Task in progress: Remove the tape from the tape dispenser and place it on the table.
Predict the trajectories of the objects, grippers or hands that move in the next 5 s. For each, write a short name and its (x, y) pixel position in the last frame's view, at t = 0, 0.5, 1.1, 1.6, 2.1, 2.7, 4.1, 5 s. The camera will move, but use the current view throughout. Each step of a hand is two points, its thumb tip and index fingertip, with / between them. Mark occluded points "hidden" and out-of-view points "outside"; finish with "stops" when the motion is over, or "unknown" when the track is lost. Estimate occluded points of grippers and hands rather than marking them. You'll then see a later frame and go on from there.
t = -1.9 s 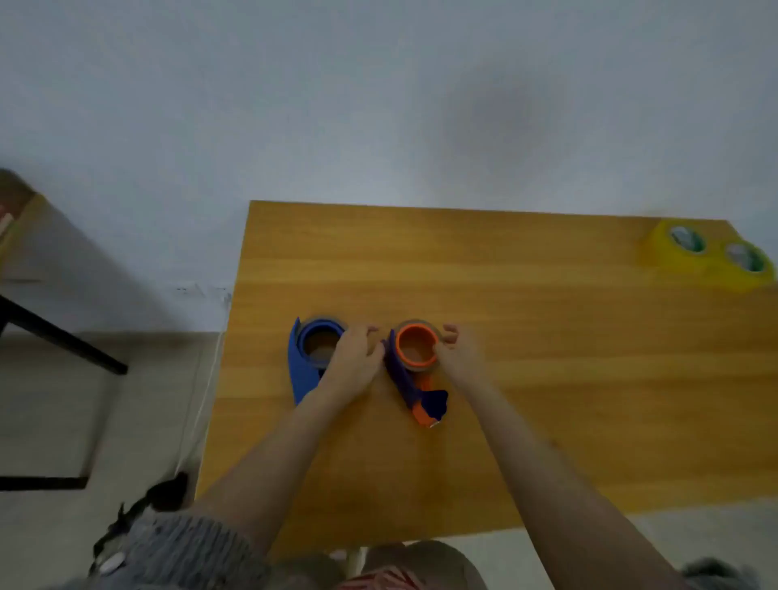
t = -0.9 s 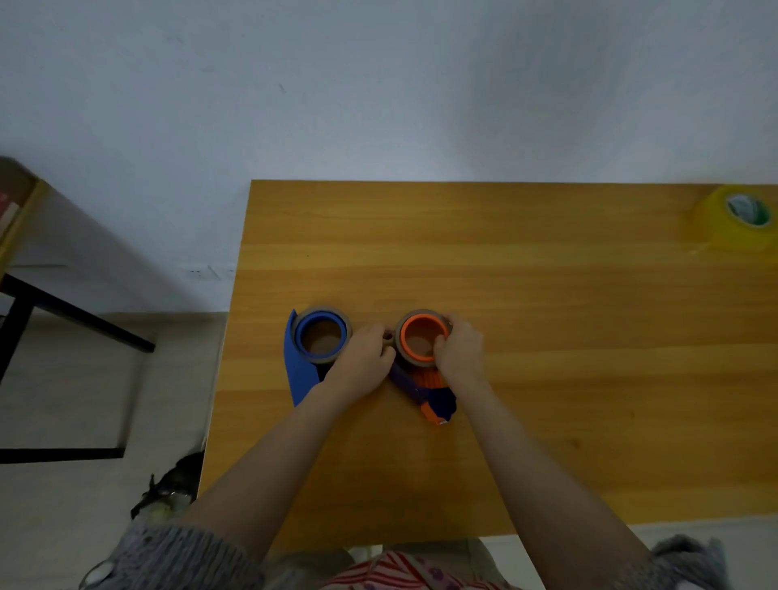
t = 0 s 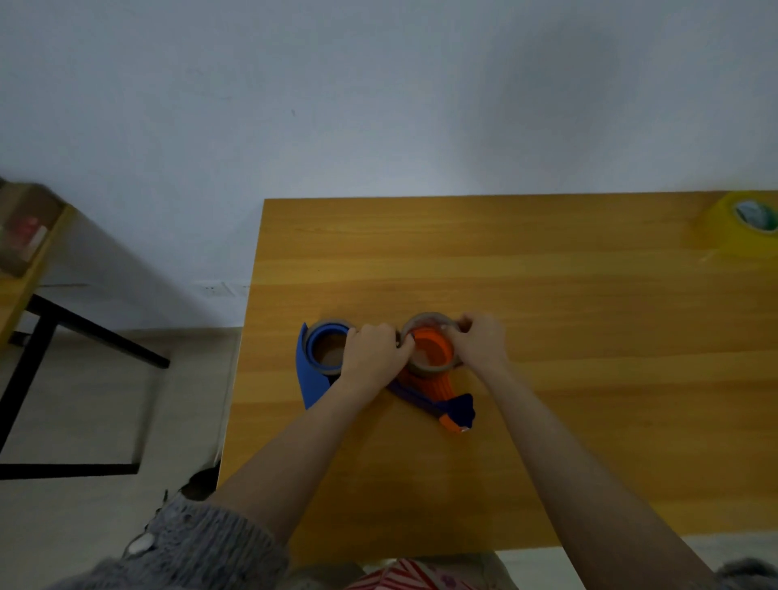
brown tape roll: (429, 343) (408, 304) (409, 243) (409, 218) stops
brown tape roll: (329, 346) (329, 346) (329, 346) (329, 346) (329, 346) (344, 394) (339, 352) (349, 229)
blue tape dispenser: (316, 366) (316, 366) (316, 366) (316, 366) (327, 372) (330, 427) (348, 411) (348, 411)
left hand: (410, 331)/(390, 357) (385, 287)/(371, 315) (351, 275)/(358, 281) (306, 309)/(299, 297) (317, 345)/(302, 325) (313, 375)/(307, 359) (313, 342)/(307, 337) (306, 293)/(303, 285)
right hand: (441, 322)/(453, 336) (423, 282)/(422, 297) (417, 234)/(424, 245) (416, 224)/(421, 233) (347, 324)/(348, 310) (357, 369)/(360, 359) (344, 317)/(350, 318) (372, 224)/(375, 223)

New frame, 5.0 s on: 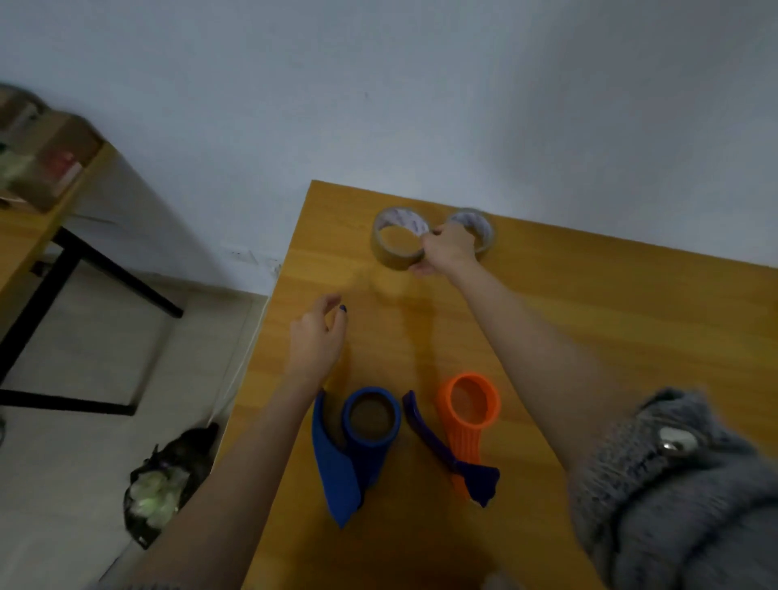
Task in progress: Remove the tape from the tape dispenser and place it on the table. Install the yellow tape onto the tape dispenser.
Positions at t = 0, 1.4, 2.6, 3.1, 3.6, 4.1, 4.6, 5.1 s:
left hand: (340, 305)/(338, 292) (373, 367)/(368, 343) (696, 400)/(668, 371) outside/(769, 380) outside outside outside outside
right hand: (428, 239)/(430, 236) (461, 342)/(445, 338) (716, 390)/(690, 381) outside outside outside outside outside

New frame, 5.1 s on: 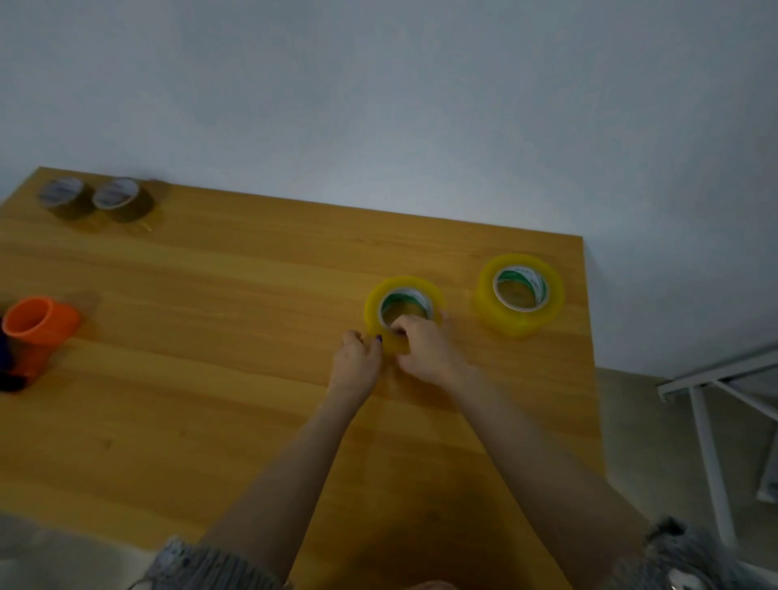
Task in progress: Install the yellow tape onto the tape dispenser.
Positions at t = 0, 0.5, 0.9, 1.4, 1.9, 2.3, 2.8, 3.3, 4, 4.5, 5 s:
yellow tape roll: (405, 313) (391, 347) (364, 339) (167, 365) (46, 344) outside outside outside outside outside outside
left hand: (378, 335)/(359, 336) (374, 348)/(346, 343) (344, 341)/(326, 347) (134, 376)/(132, 372) (17, 358)/(14, 353) outside outside outside outside outside outside
right hand: (392, 347)/(388, 329) (448, 335)/(443, 334) (399, 321)/(404, 332) (209, 361)/(223, 388) (115, 372)/(106, 372) outside outside outside outside outside outside

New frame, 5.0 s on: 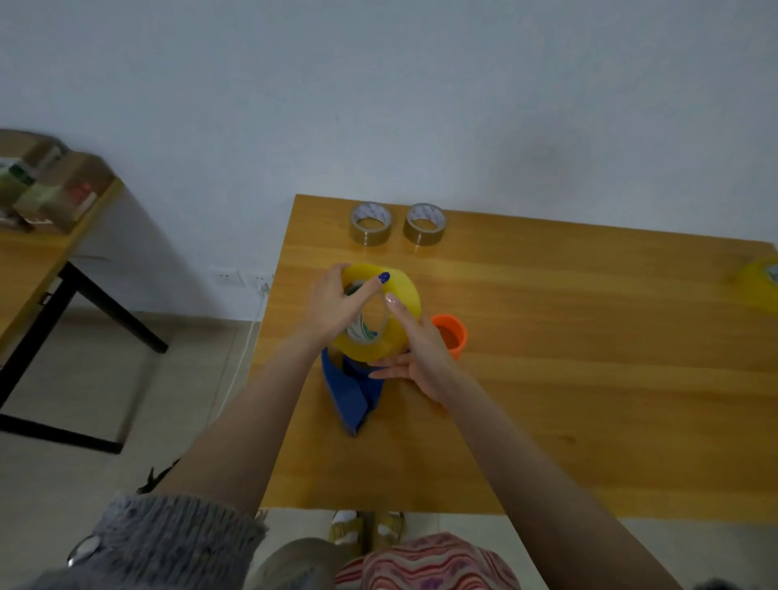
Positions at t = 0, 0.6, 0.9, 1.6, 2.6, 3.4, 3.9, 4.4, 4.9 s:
yellow tape roll: (376, 311) (397, 298) (401, 302) (335, 324) (337, 291) stops
blue tape dispenser: (353, 389) (353, 389) (356, 381) (320, 394) (317, 382) (326, 369) (333, 330) (342, 332) (341, 335)
left hand: (387, 273)/(352, 266) (337, 319)/(313, 312) (336, 362)/(319, 345) (300, 306)/(309, 313) (296, 369)/(284, 365) (299, 347)/(300, 342) (320, 302)/(333, 315) (309, 295)/(323, 325) (298, 307)/(317, 322)
right hand: (384, 297)/(393, 305) (416, 293)/(421, 299) (417, 301)/(416, 314) (359, 322)/(358, 323) (350, 285)/(361, 301) (320, 317)/(336, 319) (349, 311)/(354, 307) (372, 283)/(365, 299) (386, 287)/(384, 297)

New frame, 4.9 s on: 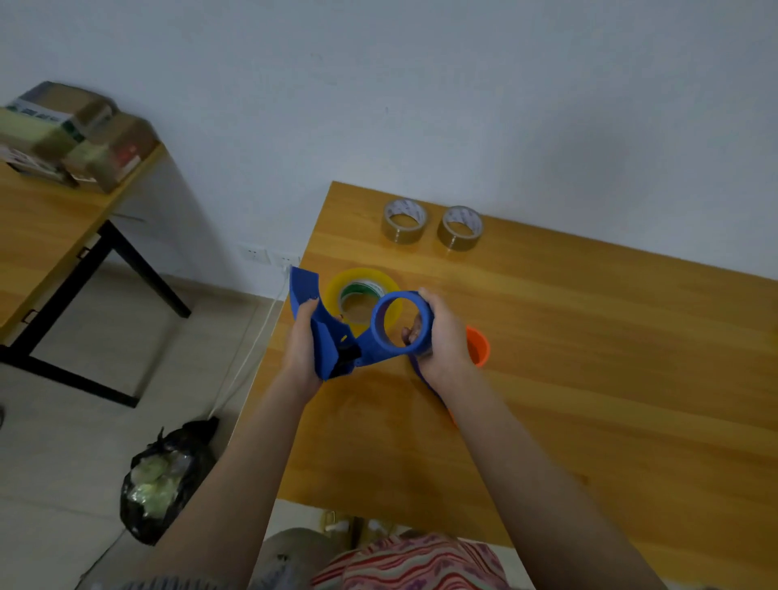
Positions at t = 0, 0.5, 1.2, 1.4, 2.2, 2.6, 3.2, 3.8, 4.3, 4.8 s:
yellow tape roll: (362, 300) (361, 303) (359, 278) (363, 299) (352, 367) (350, 371) stops
blue tape dispenser: (362, 338) (315, 393) (312, 384) (316, 379) (309, 395) (312, 392) (326, 391) (327, 395) stops
left hand: (321, 300)/(339, 317) (271, 349)/(276, 366) (265, 349)/(271, 367) (270, 343)/(277, 362) (265, 358)/(261, 363) (290, 350)/(290, 346) (341, 370)/(289, 342) (338, 357)/(313, 342) (314, 348)/(319, 361) (309, 351)/(318, 364)
right hand: (415, 291)/(411, 302) (374, 294)/(397, 268) (379, 265)/(389, 265) (384, 281)/(395, 262) (362, 347)/(364, 320) (361, 355)/(359, 325) (362, 355)/(360, 324) (357, 356)/(358, 321) (362, 362)/(374, 329) (367, 375)/(377, 351)

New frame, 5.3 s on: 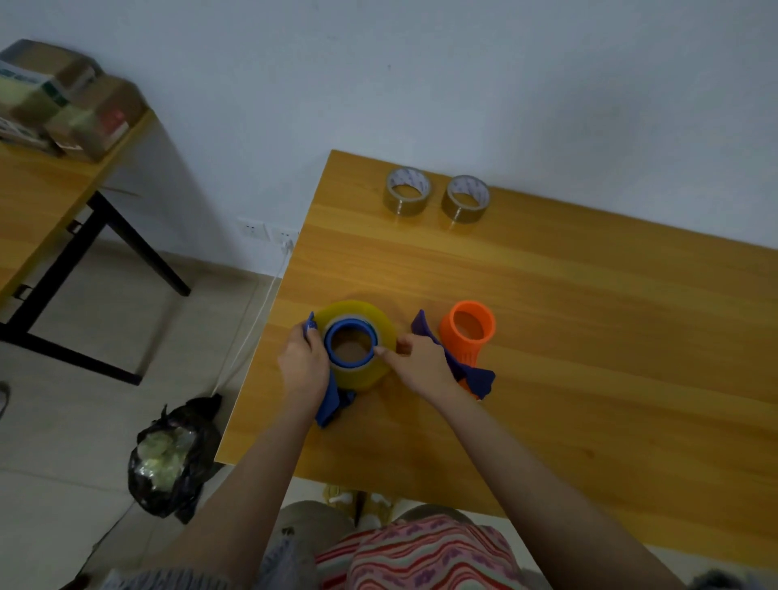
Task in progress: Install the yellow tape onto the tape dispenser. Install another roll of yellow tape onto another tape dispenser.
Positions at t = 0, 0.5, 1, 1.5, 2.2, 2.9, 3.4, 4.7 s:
yellow tape roll: hidden outside outside outside outside outside outside (728, 386)
orange and navy tape dispenser: (461, 348) (464, 349) (466, 356) (441, 344) stops
left hand: (311, 326)/(315, 330) (441, 345)/(452, 315) (457, 343)/(459, 324) (549, 352)/(548, 324) (702, 369)/(681, 339) outside outside (747, 388)/(740, 411)
right hand: (375, 345)/(395, 335) (462, 343)/(460, 302) (470, 347)/(494, 299) (570, 356)/(578, 322) (740, 380)/(733, 353) outside outside (777, 380)/(767, 362)

